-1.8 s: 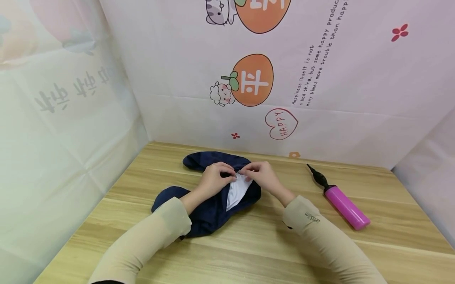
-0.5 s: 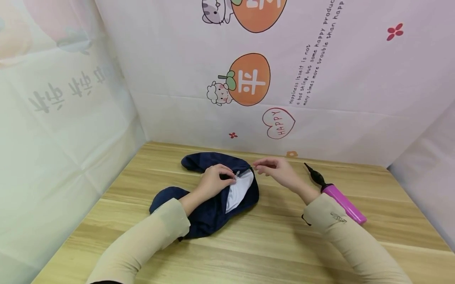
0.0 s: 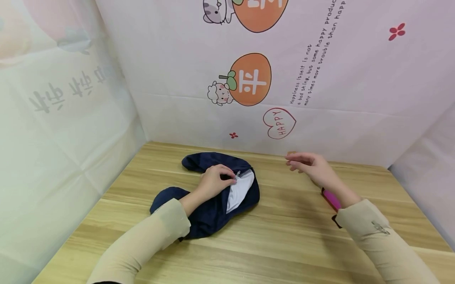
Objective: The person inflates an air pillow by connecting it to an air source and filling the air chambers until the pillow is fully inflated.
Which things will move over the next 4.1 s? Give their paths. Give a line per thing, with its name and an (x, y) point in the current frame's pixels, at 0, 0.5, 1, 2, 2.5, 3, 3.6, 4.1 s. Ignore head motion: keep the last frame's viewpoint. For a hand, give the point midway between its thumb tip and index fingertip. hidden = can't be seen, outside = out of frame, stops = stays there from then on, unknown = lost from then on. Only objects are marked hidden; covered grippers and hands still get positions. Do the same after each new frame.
pink hand air pump with black nozzle: (332, 200) (332, 200) (332, 200) (340, 196) (336, 192) (325, 191) (306, 196) (297, 196)
right hand: (293, 161) (328, 174) (340, 188) (340, 193) (334, 189) (322, 189) (304, 197) (297, 199)

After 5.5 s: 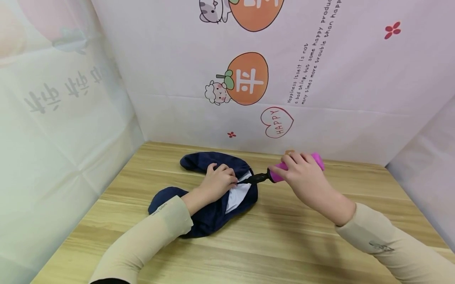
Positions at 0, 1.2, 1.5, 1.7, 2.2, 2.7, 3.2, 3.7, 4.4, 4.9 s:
navy U-shaped inflatable neck pillow: (210, 209) (210, 208) (211, 208) (212, 209) (208, 209) (205, 206) (204, 203) (214, 207) (204, 196) (204, 195)
pink hand air pump with black nozzle: (280, 172) (283, 179) (281, 176) (279, 174) (277, 179) (272, 179) (269, 179) stops
left hand: (242, 186) (241, 186) (241, 186) (241, 185) (238, 186) (232, 182) (241, 175) (255, 163) (251, 178) (241, 169)
right hand: (284, 171) (287, 180) (285, 176) (284, 173) (280, 178) (276, 179) (273, 180) stops

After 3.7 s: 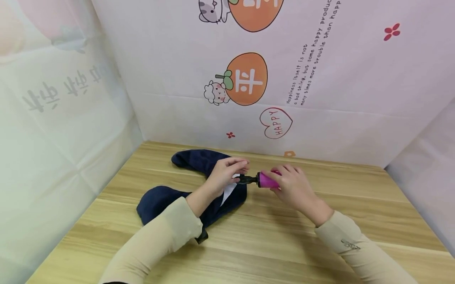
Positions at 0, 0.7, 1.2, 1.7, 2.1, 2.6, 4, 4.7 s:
navy U-shaped inflatable neck pillow: (212, 207) (201, 196) (201, 196) (201, 193) (201, 193) (199, 193) (194, 193) (193, 193)
left hand: (253, 163) (249, 179) (240, 169) (236, 165) (235, 168) (234, 168) (230, 170) (228, 169)
right hand: (271, 180) (271, 178) (270, 180) (266, 182) (266, 185) (276, 191) (270, 189) (273, 183)

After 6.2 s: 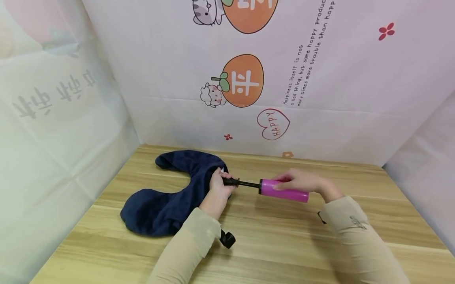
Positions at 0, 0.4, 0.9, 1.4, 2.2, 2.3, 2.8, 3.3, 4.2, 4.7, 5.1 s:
pink hand air pump with black nozzle: (270, 188) (254, 186) (268, 187) (270, 187) (261, 187) (264, 186) (273, 190) (250, 188) (276, 190) (248, 187) (257, 189)
right hand: (276, 186) (258, 183) (276, 185) (276, 186) (268, 185) (272, 185) (282, 187) (255, 186) (284, 188) (252, 184) (264, 186)

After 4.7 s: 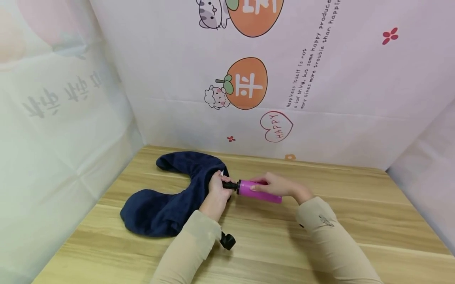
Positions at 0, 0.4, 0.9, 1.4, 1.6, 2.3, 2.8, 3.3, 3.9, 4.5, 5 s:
pink hand air pump with black nozzle: (250, 189) (260, 191) (275, 193) (251, 190) (251, 189) (272, 192) (250, 189) (246, 184) (252, 186) (262, 184) (254, 188)
left hand: (225, 173) (225, 172) (220, 171) (226, 174) (223, 172) (220, 170) (224, 173) (217, 172) (219, 172) (215, 171) (219, 172)
right hand: (254, 186) (266, 188) (283, 190) (256, 188) (255, 187) (279, 190) (256, 188) (267, 187) (273, 190) (267, 183) (257, 188)

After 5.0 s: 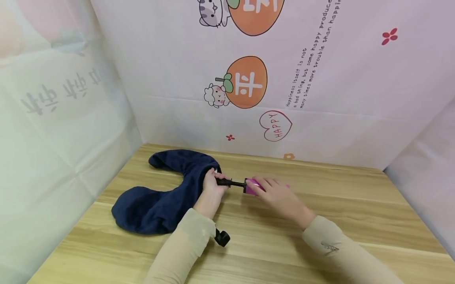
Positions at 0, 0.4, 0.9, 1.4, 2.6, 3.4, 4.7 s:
pink hand air pump with black nozzle: (252, 187) (246, 183) (263, 185) (244, 183) (249, 185) (269, 186) (251, 184)
right hand: (256, 187) (248, 184) (265, 187) (244, 185) (256, 186) (271, 188) (254, 186)

